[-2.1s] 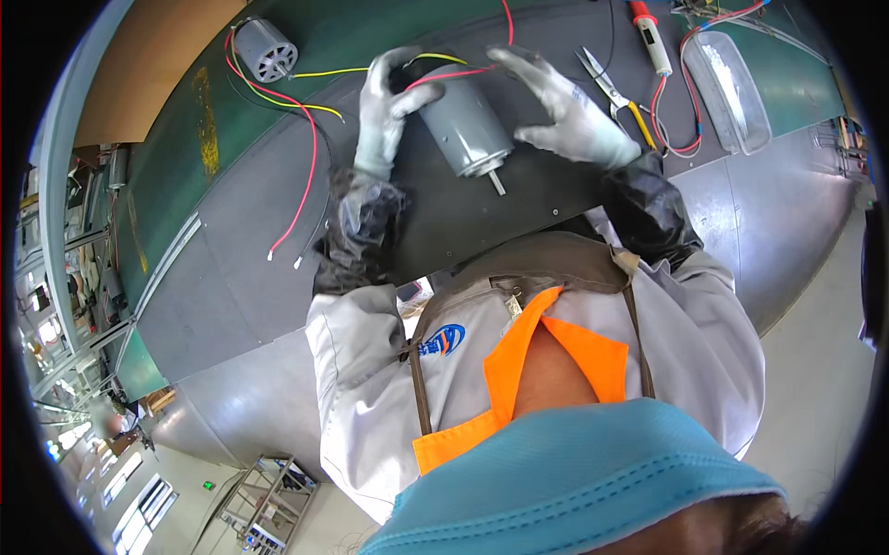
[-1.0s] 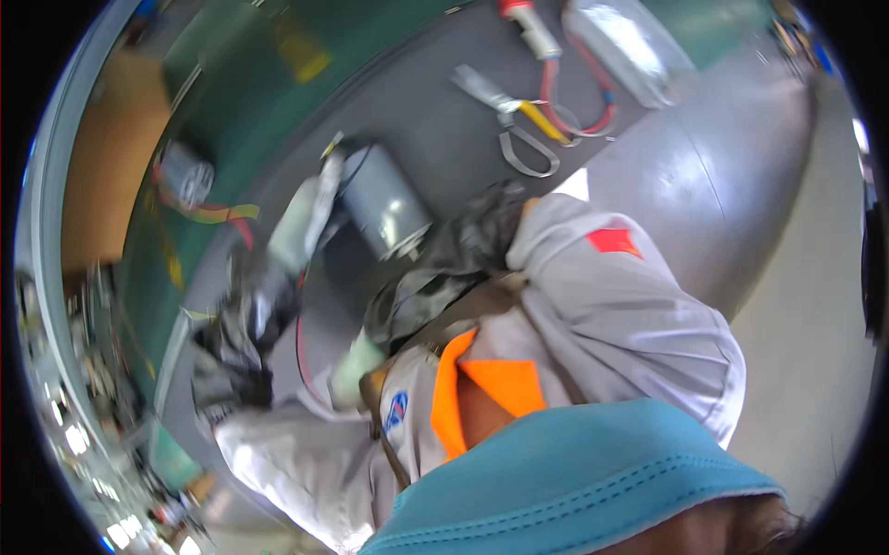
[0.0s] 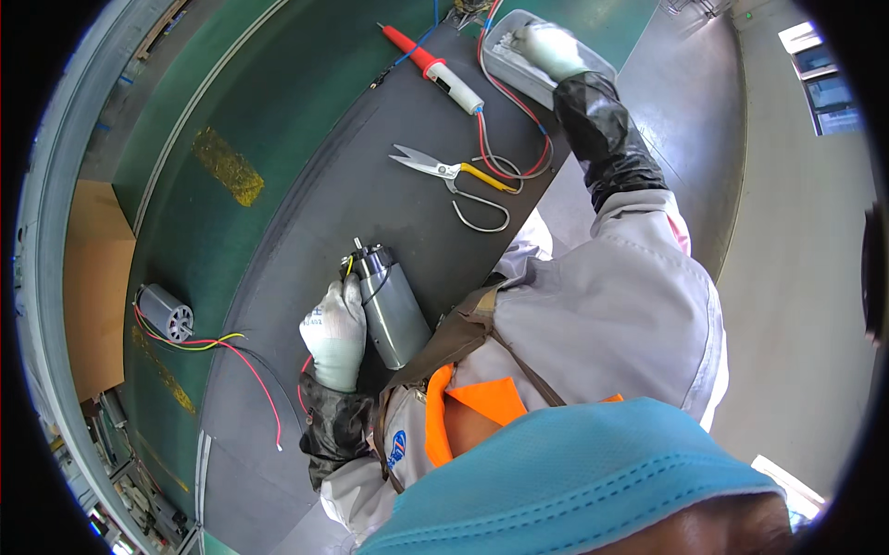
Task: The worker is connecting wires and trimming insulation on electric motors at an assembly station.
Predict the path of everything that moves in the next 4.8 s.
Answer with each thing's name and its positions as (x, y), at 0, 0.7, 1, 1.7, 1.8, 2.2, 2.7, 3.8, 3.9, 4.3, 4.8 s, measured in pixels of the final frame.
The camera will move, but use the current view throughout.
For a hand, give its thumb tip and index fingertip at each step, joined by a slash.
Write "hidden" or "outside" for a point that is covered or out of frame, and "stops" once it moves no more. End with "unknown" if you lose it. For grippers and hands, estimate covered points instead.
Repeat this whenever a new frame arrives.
gray electric motor with wires: (389, 308) (385, 308) (384, 316) (397, 311) (398, 311) (401, 310) (400, 311) (415, 300) (415, 294) (411, 307) (417, 293)
white cable tie: hidden (432, 219) (352, 299) (353, 241) (356, 244) (365, 233) (368, 239) (393, 208) (391, 203) (401, 251) (380, 202)
left hand: (352, 279)/(346, 295) (339, 292)/(349, 321) (316, 319)/(335, 318) (352, 267)/(346, 261) (355, 266)/(350, 260) (360, 255)/(354, 248) (361, 258)/(356, 249) (385, 264)/(375, 257) (389, 263)/(378, 261) (384, 273)/(378, 268) (385, 258)/(374, 239)
right hand: (516, 43)/(518, 37) (444, 141)/(428, 143) (401, 302)/(373, 303) (353, 242)/(337, 224) (353, 242)/(336, 224) (370, 236)/(348, 217) (373, 236)/(347, 218) (397, 179)/(395, 181) (388, 171)/(382, 180) (379, 215)/(378, 229) (445, 174)/(433, 155)

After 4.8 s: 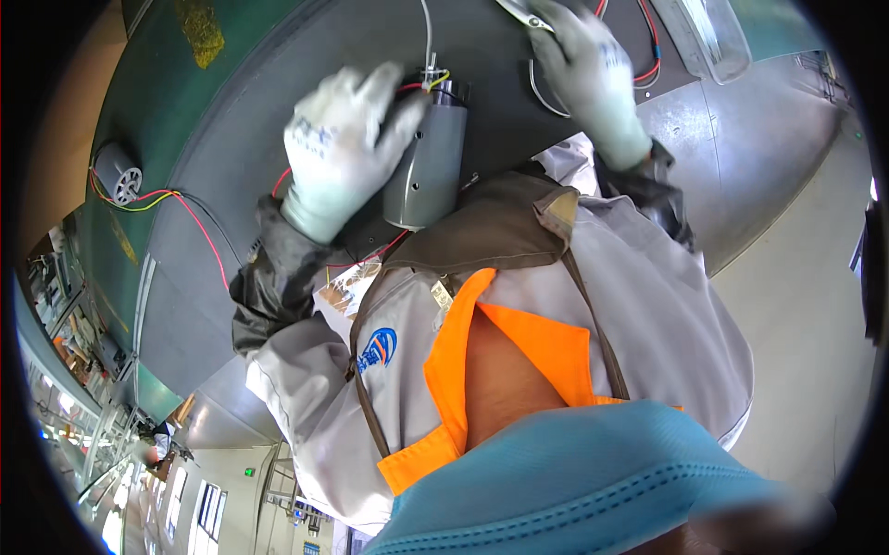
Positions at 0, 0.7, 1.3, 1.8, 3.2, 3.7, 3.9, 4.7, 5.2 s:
gray electric motor with wires: (428, 158) (432, 150) (417, 167) (420, 109) hidden hidden hidden hidden hidden
scissors with yellow handle: (539, 28) (551, 78) (548, 33) (454, 40) outside stops
blue test lead with clip: hidden hidden hidden hidden (329, 274) (445, 217) (439, 223) (480, 79) (411, 85)
white cable tie: (428, 31) (418, 46) (420, 90) hidden hidden hidden hidden hidden hidden
left hand: (405, 101)/(401, 72) (328, 43)/(377, 4) (298, 251)/(341, 174) (441, 130)/(370, 75) (285, 91)/(325, 76) (300, 51)/(353, 40) (303, 55)/(356, 43) (268, 107)/(306, 71) (279, 113)/(305, 81)
right hand: (528, 34)/(523, 8) (551, 122)/(530, 72) (529, 60)/(546, 54) (439, 56)/(444, 38) (414, 106)/(389, 68) (403, 83)/(396, 11) (394, 81)/(386, 10) outside outside

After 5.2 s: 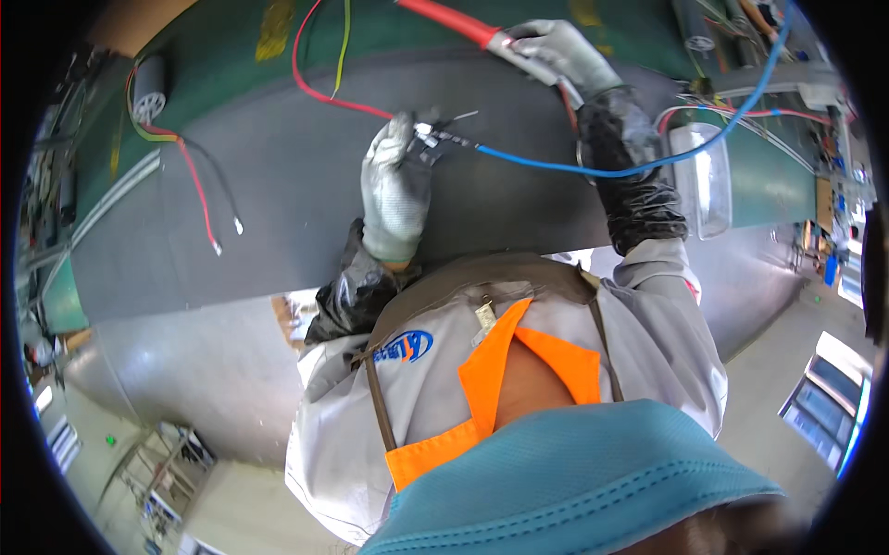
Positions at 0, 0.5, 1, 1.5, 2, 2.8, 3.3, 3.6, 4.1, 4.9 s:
gray electric motor with wires: (693, 25) (693, 25) hidden hidden hidden (483, 36) (407, 205) (381, 184) (372, 213) (380, 212)
red and white test probe: (493, 40) (653, 114) (642, 122) stops
blue test lead with clip: (611, 173) (664, 167) (738, 138) (745, 52) (745, 52) (745, 52) (745, 52) hidden hidden hidden
left hand: (393, 122)/(424, 113) (402, 123)/(435, 115) (261, 155)/(235, 163) (401, 183)/(414, 165) (304, 342)/(312, 330) (360, 98)/(357, 67) (373, 149)/(367, 127) (331, 150)/(346, 191) (319, 152)/(341, 167) (344, 156)/(321, 184)
right hand: (515, 48)/(509, 41) (638, 134)/(651, 120) (641, 133)/(631, 120) outside outside (513, 54)/(512, 33) (475, 145)/(457, 114) (326, 321)/(314, 305) (690, 139)/(689, 134) (709, 136)/(714, 128)

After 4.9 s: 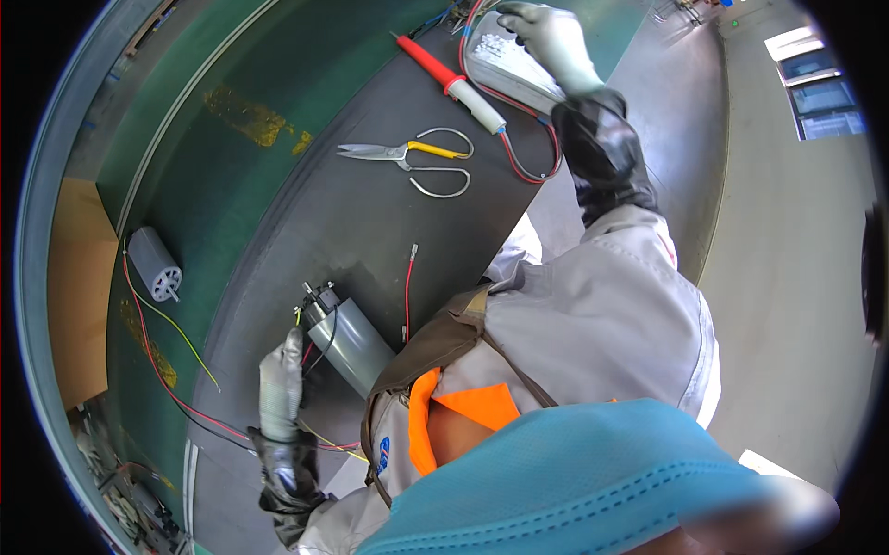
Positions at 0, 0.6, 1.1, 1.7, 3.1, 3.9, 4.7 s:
gray electric motor with wires: (347, 344) (345, 351) (360, 353) (360, 343) (365, 340) (373, 322) (376, 322)
white cable tie: hidden (312, 346) (297, 300) (294, 317) (318, 277) (332, 273) (328, 233)
left hand: (291, 333)/(300, 358) (284, 360)/(306, 355) (306, 325)/(307, 314) (305, 340)/(312, 318) (323, 300)/(315, 289) (335, 300)/(317, 285) (342, 282)/(332, 279)
right hand: (502, 27)/(501, 15) (363, 338)/(330, 352) (322, 306)/(303, 303) (375, 317)/(348, 312) (323, 283)/(299, 239) (337, 259)/(330, 254) (322, 202)/(321, 211)

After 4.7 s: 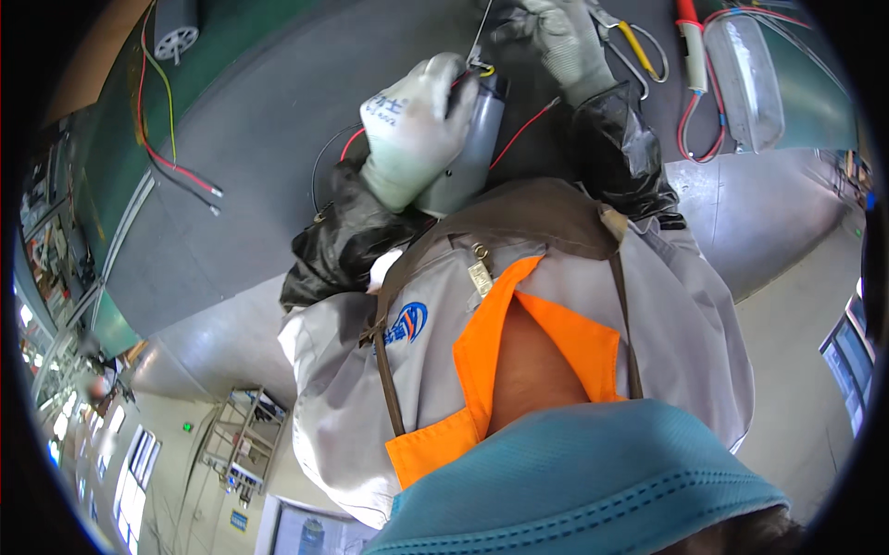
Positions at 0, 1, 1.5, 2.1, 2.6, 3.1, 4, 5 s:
gray electric motor with wires: (472, 146) (451, 153) (454, 156) (416, 195) (416, 176) outside stops
scissors with yellow handle: (614, 28) (607, 43) (620, 121) (589, 74) (604, 73) stops
blue test lead with clip: hidden hidden hidden hidden hidden hidden (613, 125) (683, 152)
white cable tie: (482, 28) (498, 29) (472, 52) (299, 235) hidden hidden hidden hidden
left hand: (466, 81)/(460, 70) (489, 71)/(486, 54) (414, 16)/(451, 8) (316, 281)/(330, 262) (453, 190)/(406, 117) outside (373, 166)/(366, 127) (441, 58)/(481, 44)
right hand: outside/(495, 5) (623, 102)/(629, 66) (611, 145)/(610, 98) (604, 102)/(601, 60) (499, 154)/(488, 152) (510, 3)/outside (489, 144)/(477, 132) (517, 89)/(507, 17)

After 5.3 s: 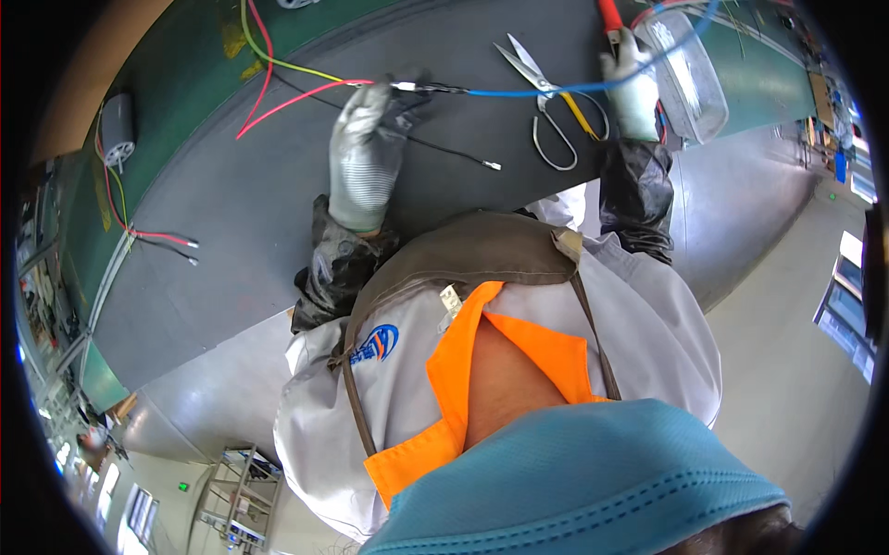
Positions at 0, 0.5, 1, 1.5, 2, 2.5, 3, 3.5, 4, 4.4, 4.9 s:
gray electric motor with wires: hidden outside outside outside outside outside outside outside (387, 165) (406, 173) (412, 173)
red and white test probe: (611, 25) (415, 7) outside outside stops
blue test lead with clip: (590, 87) (636, 100) (623, 102) (583, 133) (750, 14) (750, 14) (750, 14) (750, 14) (750, 14) hidden hidden
left hand: (377, 91)/(398, 81) (385, 100)/(413, 90) (390, 111)/(413, 102) (343, 98)/(358, 121) (354, 110)/(339, 77) (258, 155)/(234, 143) (404, 75)/(395, 36) (379, 54)/(365, 23) (359, 120)/(342, 84) (384, 135)/(385, 79) (347, 171)/(360, 155)
right hand: (601, 54)/(617, 28) (463, 11)/outside (532, 18)/(529, 1) (506, 149)/(477, 135) (439, 4)/outside outside outside outside (454, 161)/(438, 137) (463, 152)/(464, 105) (481, 229)/(457, 186)

